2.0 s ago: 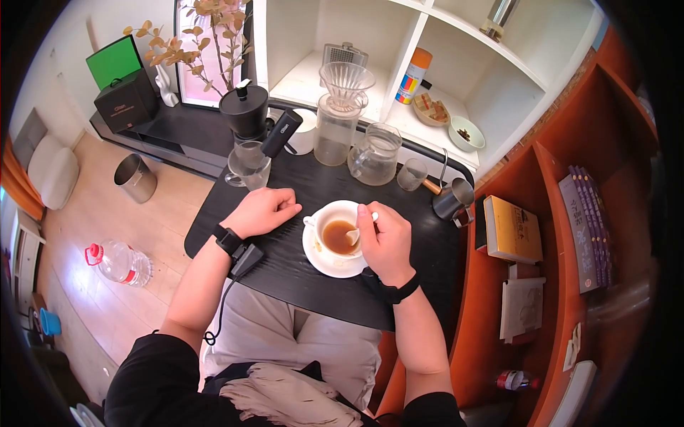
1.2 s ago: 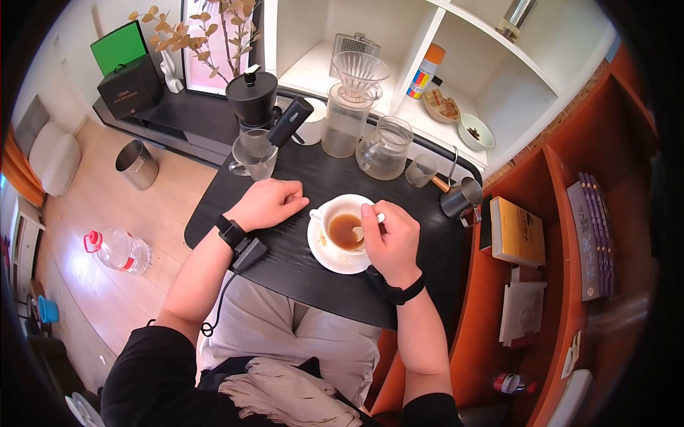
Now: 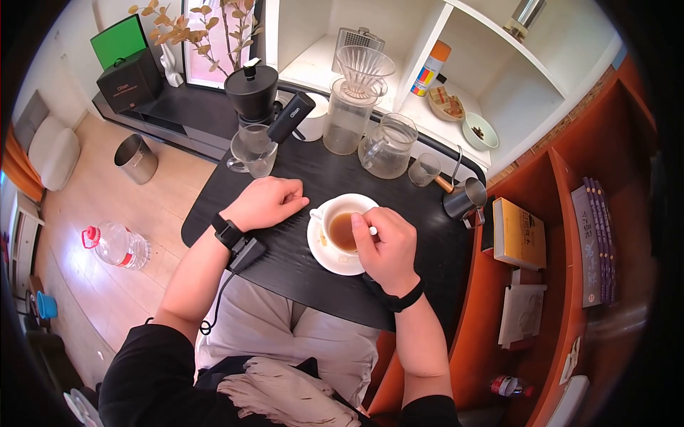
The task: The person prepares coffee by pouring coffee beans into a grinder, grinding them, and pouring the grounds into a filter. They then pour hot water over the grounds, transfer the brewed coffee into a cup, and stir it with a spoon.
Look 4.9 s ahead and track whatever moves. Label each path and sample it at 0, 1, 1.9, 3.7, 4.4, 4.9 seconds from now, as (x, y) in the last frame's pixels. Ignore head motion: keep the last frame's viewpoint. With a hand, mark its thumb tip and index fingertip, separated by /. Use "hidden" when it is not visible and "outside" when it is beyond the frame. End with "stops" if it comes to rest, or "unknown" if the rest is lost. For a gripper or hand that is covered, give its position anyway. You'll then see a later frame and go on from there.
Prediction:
small white spoon: (371, 231) (361, 233) (353, 235) (361, 226) (359, 237) (360, 234)
right hand: (352, 216)/(363, 231) (355, 214)/(365, 229) (353, 216)/(364, 230) (366, 207)/(371, 221) (361, 217)/(368, 233) (366, 208)/(368, 223)

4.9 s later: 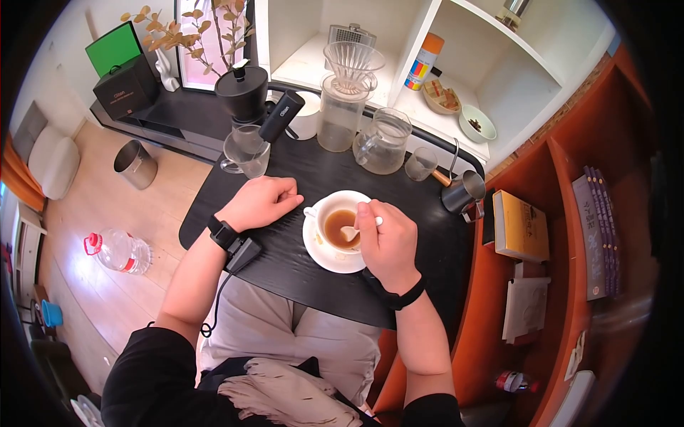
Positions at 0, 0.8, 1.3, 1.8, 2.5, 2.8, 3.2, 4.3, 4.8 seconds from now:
small white spoon: (354, 231) (355, 232) (366, 217) (354, 222) (356, 217) (362, 220) stops
left hand: (300, 198)/(284, 200) (300, 198)/(283, 199) (299, 198)/(282, 199) (299, 198)/(284, 199) (305, 206)/(298, 211) (307, 209)/(304, 210) (307, 211)/(305, 212) (308, 215)/(310, 214) (307, 216)/(310, 216)
right hand: (359, 204)/(362, 220) (357, 206)/(365, 219) (368, 195)/(378, 212) (367, 199)/(365, 212) (368, 197)/(372, 213) (378, 192)/(376, 209) stops

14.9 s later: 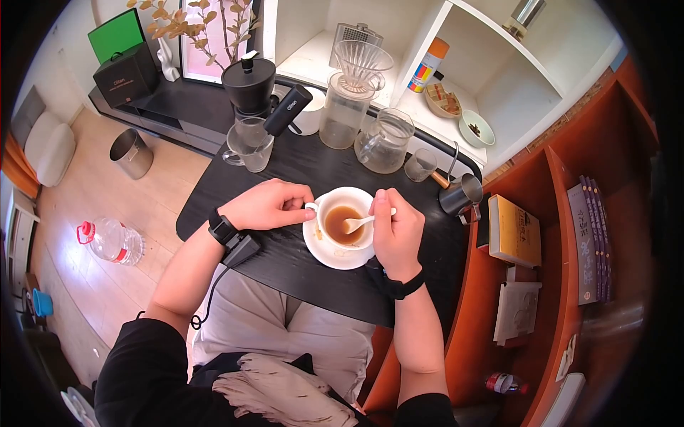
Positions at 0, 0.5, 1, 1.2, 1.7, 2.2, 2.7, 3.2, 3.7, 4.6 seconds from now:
right hand: (378, 192)/(379, 214) (374, 194)/(378, 214) (358, 200)/(362, 215) (359, 200)/(363, 214) (376, 195)/(382, 201) (374, 198)/(373, 210) stops

